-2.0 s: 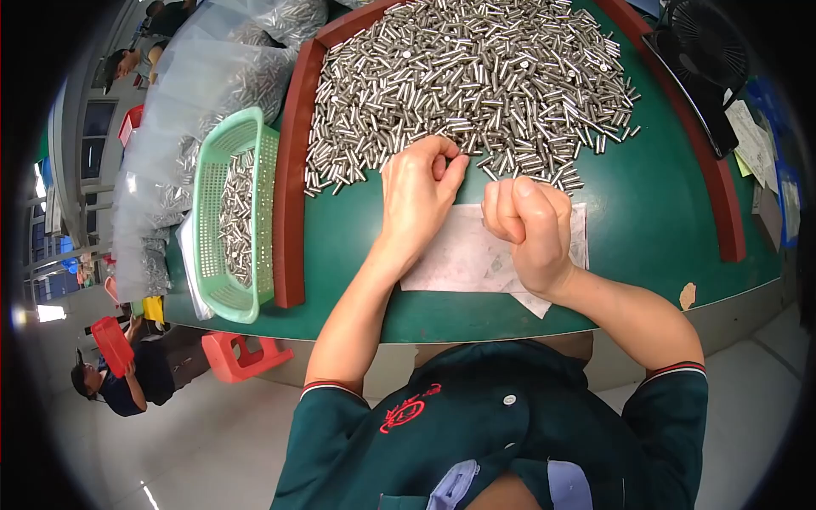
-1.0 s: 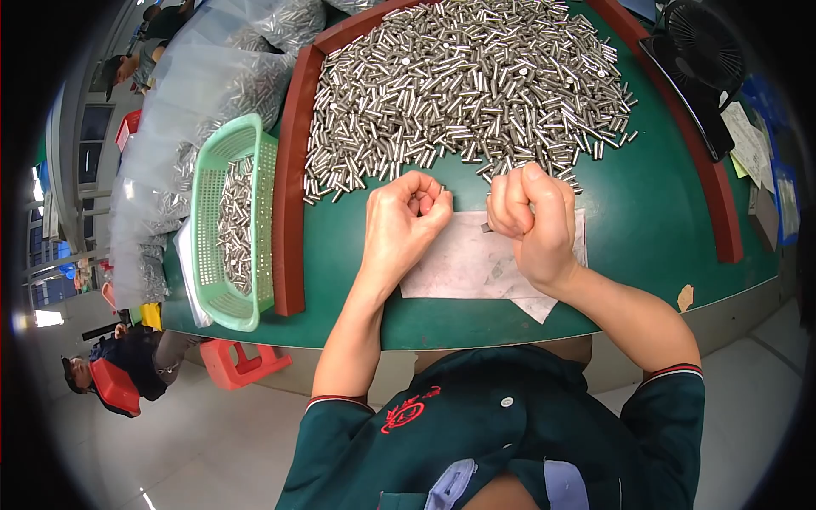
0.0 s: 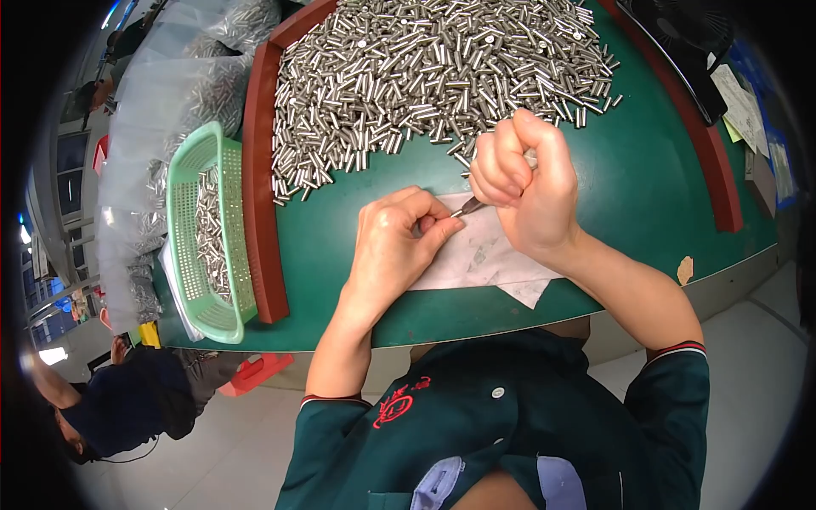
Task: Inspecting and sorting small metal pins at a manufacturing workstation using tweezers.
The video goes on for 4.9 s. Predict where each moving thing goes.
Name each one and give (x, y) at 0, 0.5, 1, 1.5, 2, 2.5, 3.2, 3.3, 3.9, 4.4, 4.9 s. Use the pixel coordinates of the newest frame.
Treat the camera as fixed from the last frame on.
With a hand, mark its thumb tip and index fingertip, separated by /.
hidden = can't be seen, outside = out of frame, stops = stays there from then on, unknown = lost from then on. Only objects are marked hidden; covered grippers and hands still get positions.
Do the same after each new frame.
small steel pin: (456, 213) (456, 213) (456, 213) (426, 189) hidden hidden hidden hidden hidden hidden hidden
small steel pin: hidden hidden hidden hidden hidden hidden (427, 188) (441, 200) (452, 213) (453, 213) (433, 204)
left hand: (452, 224)/(438, 221) (451, 223)/(437, 221) (450, 222)/(433, 222) (422, 197)/(426, 187) (385, 158)/(410, 178) (425, 142)/(416, 138) (420, 192)/(420, 192) (429, 207)/(424, 205) (446, 221)/(433, 218) (445, 221)/(434, 218) (430, 207)/(424, 204)
right hand: (515, 112)/(524, 177) (510, 114)/(524, 177) (488, 146)/(503, 200) (494, 138)/(510, 194) (497, 127)/(514, 188) (496, 124)/(513, 187) (497, 122)/(514, 184) (499, 121)/(512, 184) (513, 126)/(521, 181) (502, 130)/(507, 197) (503, 124)/(508, 190)

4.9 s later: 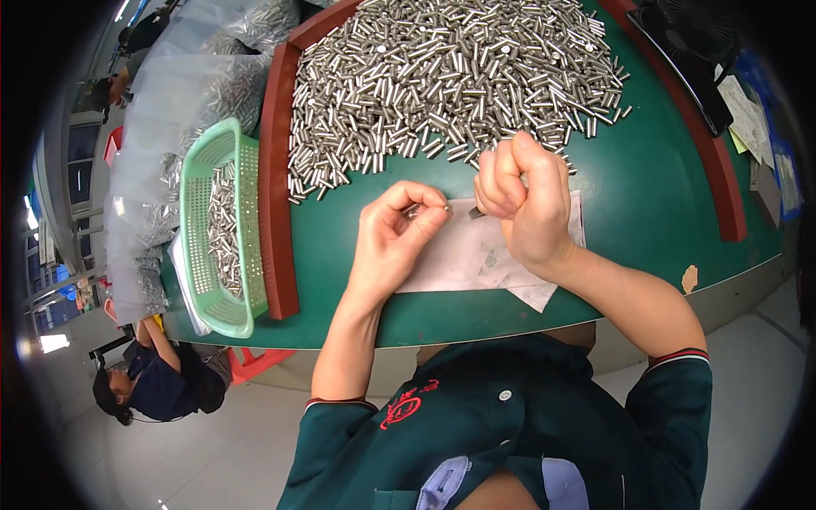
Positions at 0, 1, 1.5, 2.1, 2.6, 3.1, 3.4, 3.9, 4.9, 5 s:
small steel pin: hidden (412, 160) (413, 184) (424, 189) (411, 190) (454, 223) (460, 220) (461, 219) hidden hidden
left hand: (444, 211)/(439, 208) (417, 171)/(402, 161) (397, 176)/(403, 181) (416, 191)/(426, 187) (400, 182)/(418, 184) (453, 230)/(443, 218) (452, 230)/(437, 229) (453, 228)/(439, 227) (431, 158)/(419, 159) (424, 160)/(421, 167)

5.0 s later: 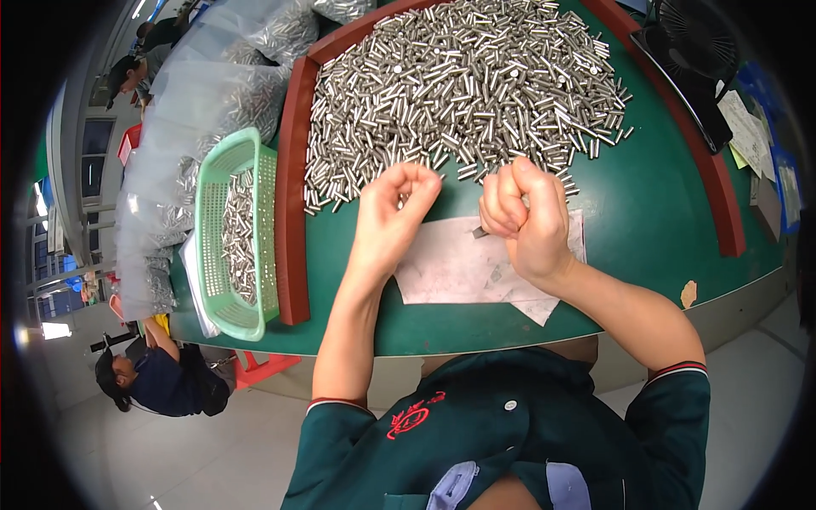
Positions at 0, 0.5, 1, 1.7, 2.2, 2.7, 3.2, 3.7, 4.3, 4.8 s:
small steel pin: (441, 176) (417, 193) (421, 191) (464, 244) (467, 242) (465, 242) (423, 218) hidden hidden hidden
small steel pin: hidden hidden hidden hidden hidden hidden hidden hidden (441, 200) (430, 217)
left hand: (432, 180)/(429, 186) (407, 187)/(426, 187) (414, 190)/(428, 186) (462, 250)/(450, 246) (459, 249)/(446, 251) (461, 248)/(447, 252) (413, 219)/(421, 222) (402, 179)/(412, 204) (427, 192)/(429, 198) (422, 218)/(436, 209)

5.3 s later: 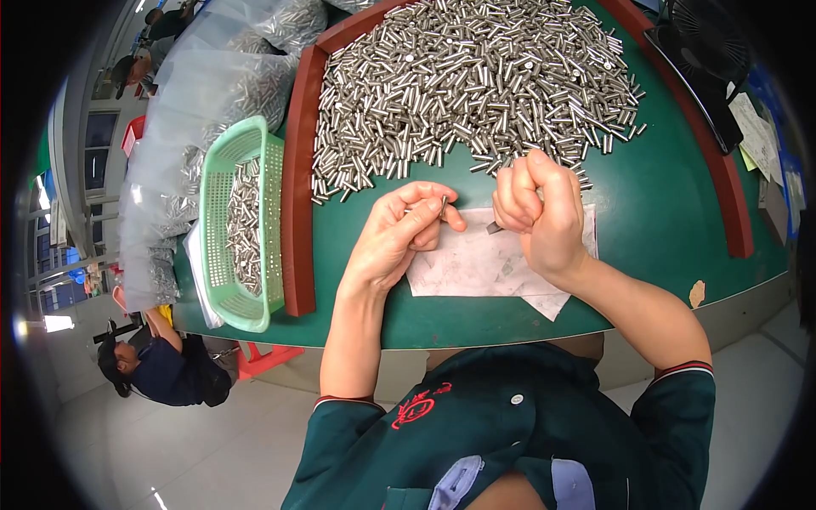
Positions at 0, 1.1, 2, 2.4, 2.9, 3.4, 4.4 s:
small steel pin: hidden hidden (440, 197) (433, 197) (472, 231) (474, 232) (441, 212)
left hand: (433, 200)/(451, 199) (453, 156)/(441, 157) (435, 198)/(443, 194) (427, 191)/(441, 195) (465, 238)/(453, 236) (466, 241)/(453, 242) (430, 202)/(443, 207)
right hand: (528, 150)/(538, 210) (525, 157)/(539, 209) (524, 157)/(538, 205) (524, 160)/(536, 207) (544, 145)/(548, 205) (530, 156)/(537, 209) (517, 161)/(528, 217)

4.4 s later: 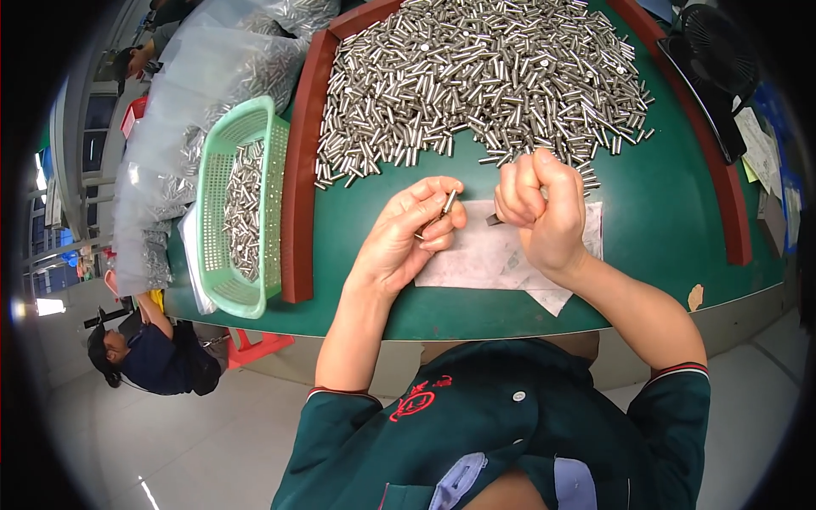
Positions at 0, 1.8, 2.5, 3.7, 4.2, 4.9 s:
small steel pin: hidden hidden hidden (438, 176) (439, 179) (480, 228)
left hand: (439, 191)/(452, 197) (451, 193)/(456, 195) (421, 146)/(427, 162) (438, 183)/(435, 172) (439, 184)/(438, 174) (481, 237)/(468, 229)

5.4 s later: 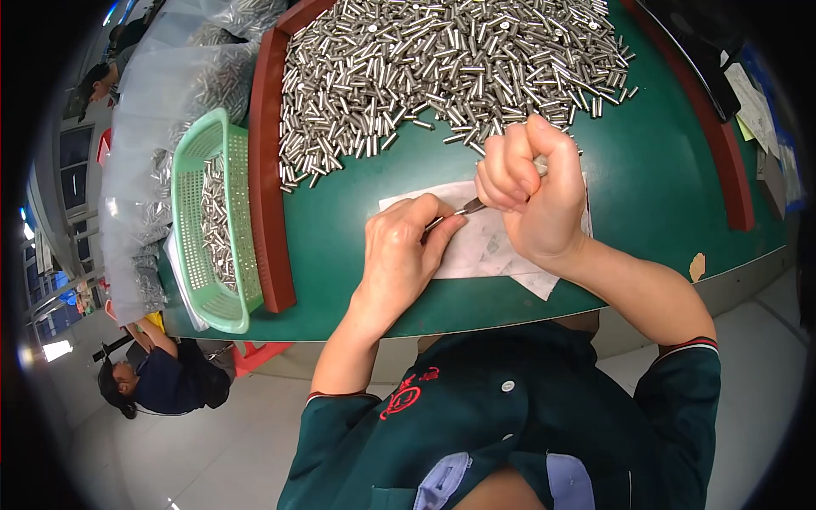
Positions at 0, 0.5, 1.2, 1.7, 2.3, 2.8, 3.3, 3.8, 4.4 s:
small steel pin: (459, 212) (459, 212) (459, 211) (418, 192) hidden hidden hidden hidden hidden
left hand: (455, 221)/(441, 223) (456, 220)/(442, 222) (457, 218)/(442, 223) (406, 190)/(420, 192) (309, 192)/(335, 184) (287, 165)/(272, 159) (410, 166)/(409, 168) (396, 166)/(416, 167) (371, 141)/(403, 154)
right hand: (525, 119)/(533, 183) (523, 124)/(529, 186) (497, 169)/(501, 229) (498, 156)/(509, 212) (505, 137)/(520, 200) (500, 137)/(517, 199) stops

